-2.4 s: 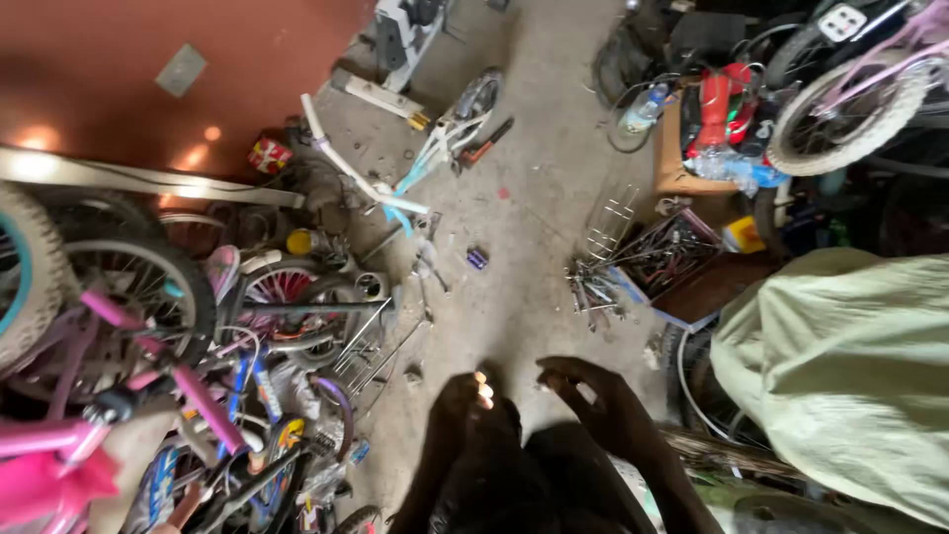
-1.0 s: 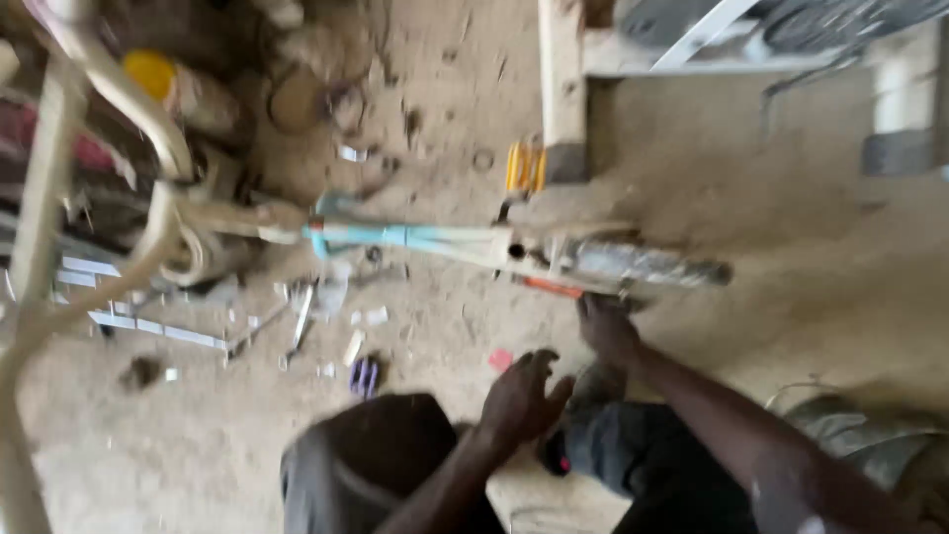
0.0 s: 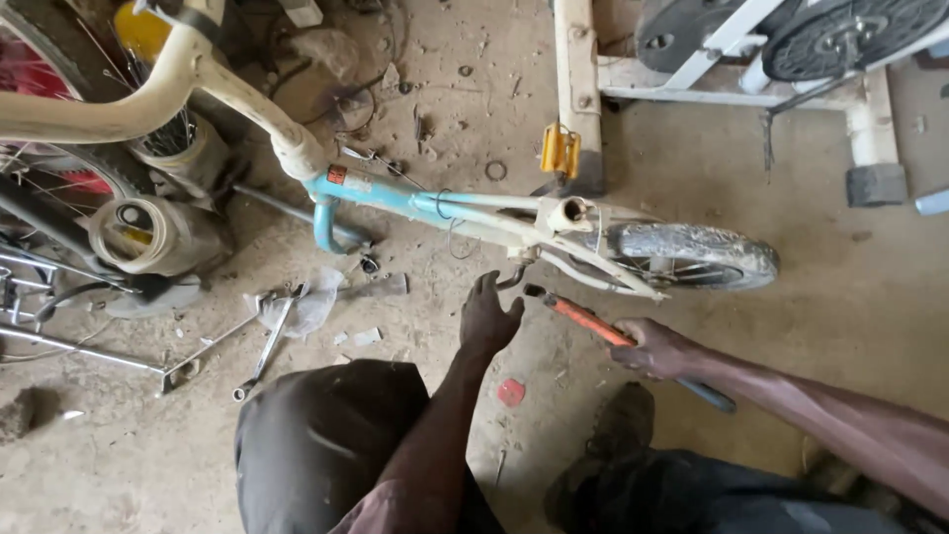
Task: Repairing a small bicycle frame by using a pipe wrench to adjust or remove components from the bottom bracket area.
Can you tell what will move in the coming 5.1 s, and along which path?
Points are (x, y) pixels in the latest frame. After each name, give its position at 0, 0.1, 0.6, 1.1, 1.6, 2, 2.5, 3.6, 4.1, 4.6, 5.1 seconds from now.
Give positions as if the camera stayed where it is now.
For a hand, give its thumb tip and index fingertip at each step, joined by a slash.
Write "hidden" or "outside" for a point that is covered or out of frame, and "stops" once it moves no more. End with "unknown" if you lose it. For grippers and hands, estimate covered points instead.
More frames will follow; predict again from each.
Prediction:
orange pipe wrench: (615, 338) (613, 332) (597, 315) (600, 310) (634, 344) (634, 342) (636, 340) (615, 318) (594, 300) (636, 289) (654, 279)
left hand: (517, 303)/(496, 277) (520, 295)/(499, 271) (518, 291)/(503, 270) (518, 291)/(498, 259) (557, 288)/(540, 299) (543, 269)/(555, 276) (530, 271)/(563, 279) (530, 304)/(514, 294) (516, 297)/(504, 287) (515, 288)/(491, 259) (364, 235)/(330, 229)
right hand: (611, 354)/(613, 350) (610, 347)/(610, 340) (598, 325)/(588, 315) (603, 322)/(594, 317) (644, 366)/(632, 333) (610, 315)/(606, 295) (627, 291)/(614, 304) (582, 316)/(588, 312) (562, 308)/(562, 279) (595, 290)/(601, 259) (599, 275)/(598, 243)

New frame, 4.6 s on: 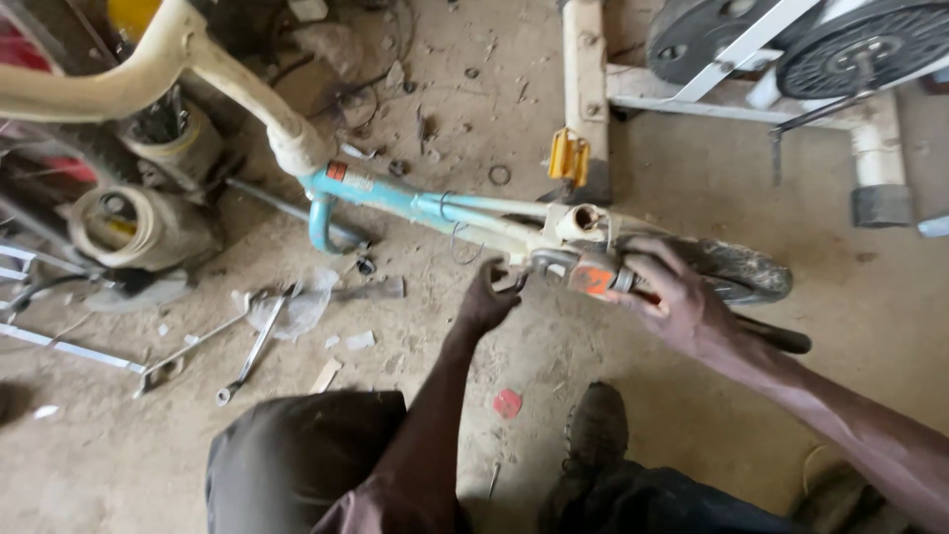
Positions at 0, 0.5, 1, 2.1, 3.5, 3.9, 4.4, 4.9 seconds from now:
orange pipe wrench: (652, 301) (673, 291) (687, 261) (650, 271) (614, 334) (609, 328) (601, 310) (595, 298)
small blue and white bicycle frame: (452, 214) (452, 214) (470, 210) (458, 260) (452, 284) stops
left hand: (524, 294)/(499, 264) (373, 234)/(337, 226) (357, 227)/(340, 248) (359, 271)/(336, 284) (507, 350)/(494, 337) (514, 358)/(508, 358) (511, 366)/(497, 360) (512, 367)/(498, 363)
right hand: (611, 300)/(619, 268) (616, 285)/(616, 252) (643, 245)/(639, 216) (605, 258)/(611, 247) (577, 336)/(581, 322) (577, 342)/(579, 321) (564, 328)/(571, 304) (556, 322)/(548, 295)

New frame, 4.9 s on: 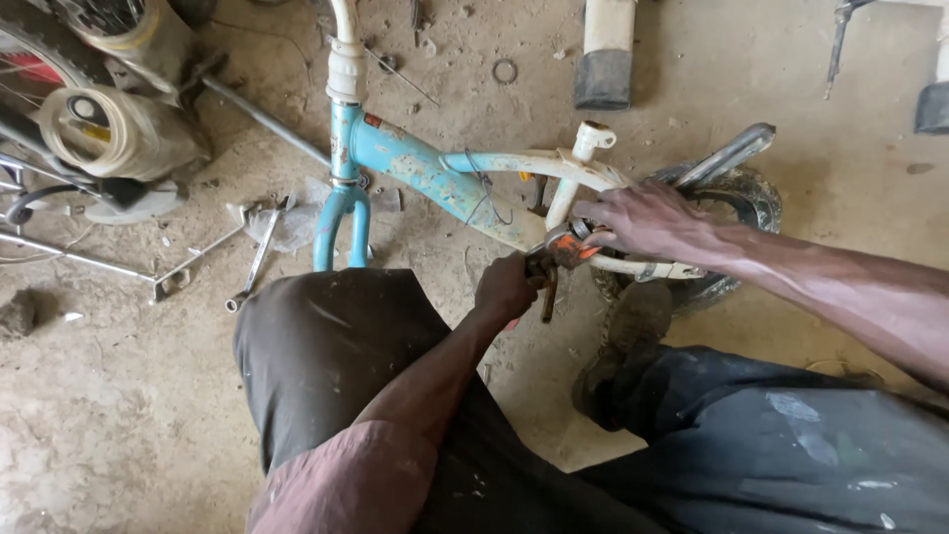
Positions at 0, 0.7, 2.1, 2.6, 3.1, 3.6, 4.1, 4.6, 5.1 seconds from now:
orange pipe wrench: (635, 212) (605, 182) (580, 171) (629, 186) (645, 225) (641, 209) (643, 208) (644, 210) (637, 194)
left hand: (537, 282)/(521, 277) (539, 281)/(526, 297) (564, 270)/(537, 266) (562, 261)/(540, 262) (542, 271)/(524, 264) (548, 274)/(531, 271) (548, 275)/(535, 271) (552, 280)/(530, 274) (550, 282)/(528, 273)
right hand: (590, 240)/(582, 208) (566, 236)/(575, 204) (549, 242)/(569, 208) (576, 228)/(586, 200) (603, 235)/(593, 206) (598, 236)/(579, 200) (596, 233)/(578, 206) (599, 234)/(585, 208) (623, 219)/(590, 183)

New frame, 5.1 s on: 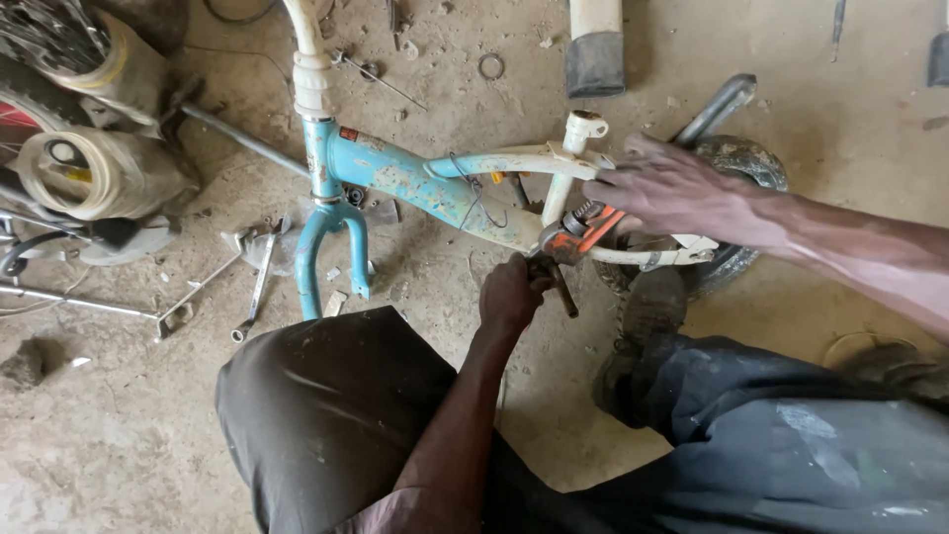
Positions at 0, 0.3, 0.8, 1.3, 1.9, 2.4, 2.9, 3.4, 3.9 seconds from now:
orange pipe wrench: (630, 196) (631, 191) (644, 196) (611, 183) (579, 174) (570, 171) (557, 186) (547, 180) (532, 184)
left hand: (548, 292)/(526, 284) (551, 286)/(533, 285) (547, 281)/(534, 285) (565, 286)/(554, 283) (565, 276)/(562, 271) (562, 278)/(554, 277) (562, 278)/(542, 269) (588, 282)/(583, 296) (591, 285)/(581, 291)
right hand: (618, 222)/(581, 188) (665, 184)/(632, 114) (731, 70)/(729, 84) (660, 8)/(668, 49) (541, 14)/(559, 56) (531, 16)/(545, 55) (487, 45)/(512, 79) (478, 34)/(502, 72) (434, 72)/(462, 96)

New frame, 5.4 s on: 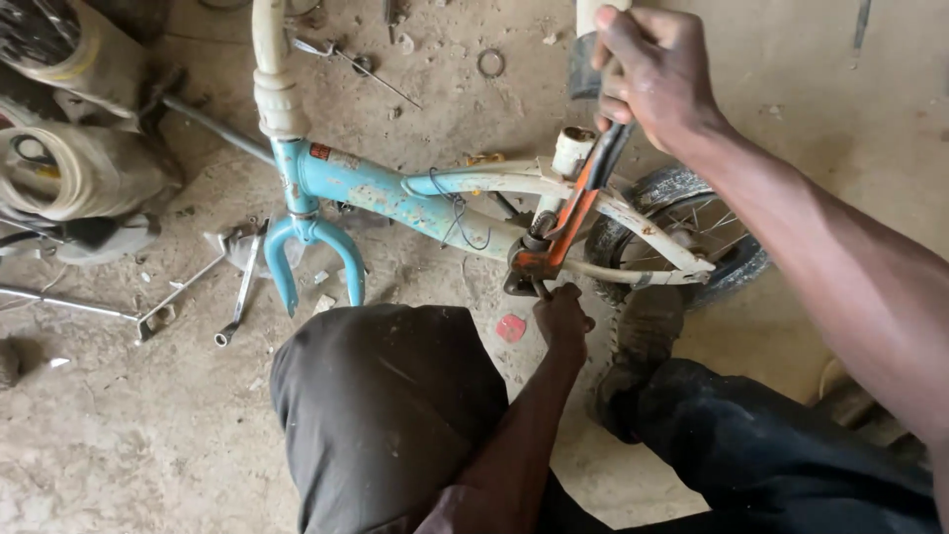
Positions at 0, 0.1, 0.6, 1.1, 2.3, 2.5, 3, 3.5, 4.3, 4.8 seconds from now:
orange pipe wrench: (586, 193) (597, 194) (623, 201) (647, 260) (631, 256) (607, 224) (577, 213) (619, 256) (575, 210) (609, 233)
left hand: (570, 290)/(568, 295) (569, 290)/(568, 296) (564, 292)/(568, 290) (573, 299)/(571, 301) (584, 301)/(555, 290) (545, 296)/(513, 288) (502, 290)/(519, 294) (513, 289)/(516, 295) (520, 294)/(516, 292) (524, 293)/(518, 288)
right hand: (593, 30)/(605, 63) (622, 34)/(626, 72) (694, 111)/(685, 113) (726, 249)/(730, 226) (689, 258)/(676, 220) (645, 216)/(668, 175) (618, 191)/(618, 144) (678, 245)/(686, 219) (615, 177)/(616, 146) (670, 211)/(679, 178)

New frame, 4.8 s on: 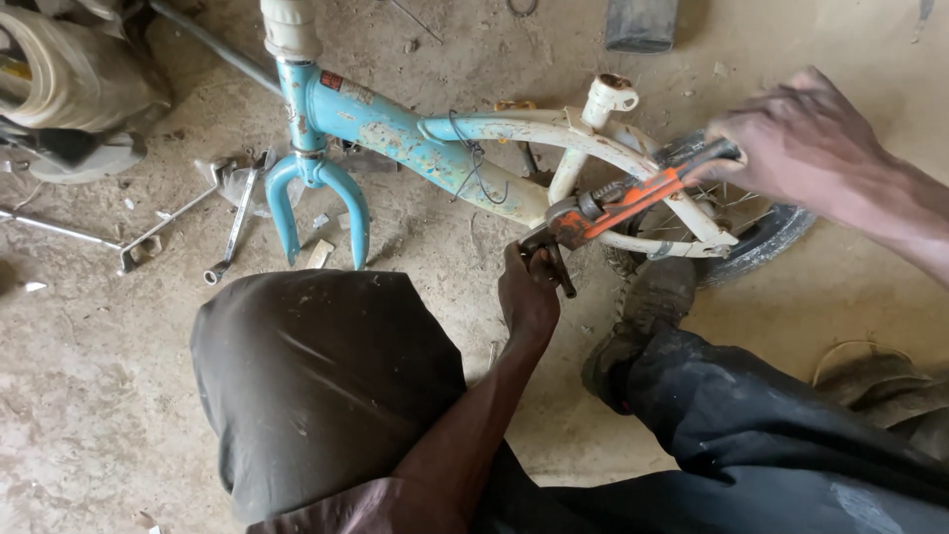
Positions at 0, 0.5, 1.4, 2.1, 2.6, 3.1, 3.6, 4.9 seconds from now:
orange pipe wrench: (641, 194) (642, 268) (593, 156) (644, 241) (628, 170) (647, 243) (617, 242) hidden
small blue and white bicycle frame: (458, 166) (458, 166) (458, 166) (458, 166) (458, 166) (458, 166) (458, 166) (444, 125)
left hand: (542, 252)/(535, 247) (547, 241)/(537, 235) (530, 250)/(541, 255) (538, 239)/(531, 244) (532, 248)/(532, 253) (544, 229)/(534, 233) (505, 186)/(480, 193) (622, 101)/(600, 93)
right hand: (711, 176)/(725, 140) (693, 289)/(704, 281) (633, 96)/(640, 88) (717, 239)/(718, 208) (678, 132)/(695, 85) (718, 256)/(729, 247) (661, 290)/(673, 263) (543, 230)/(561, 210)

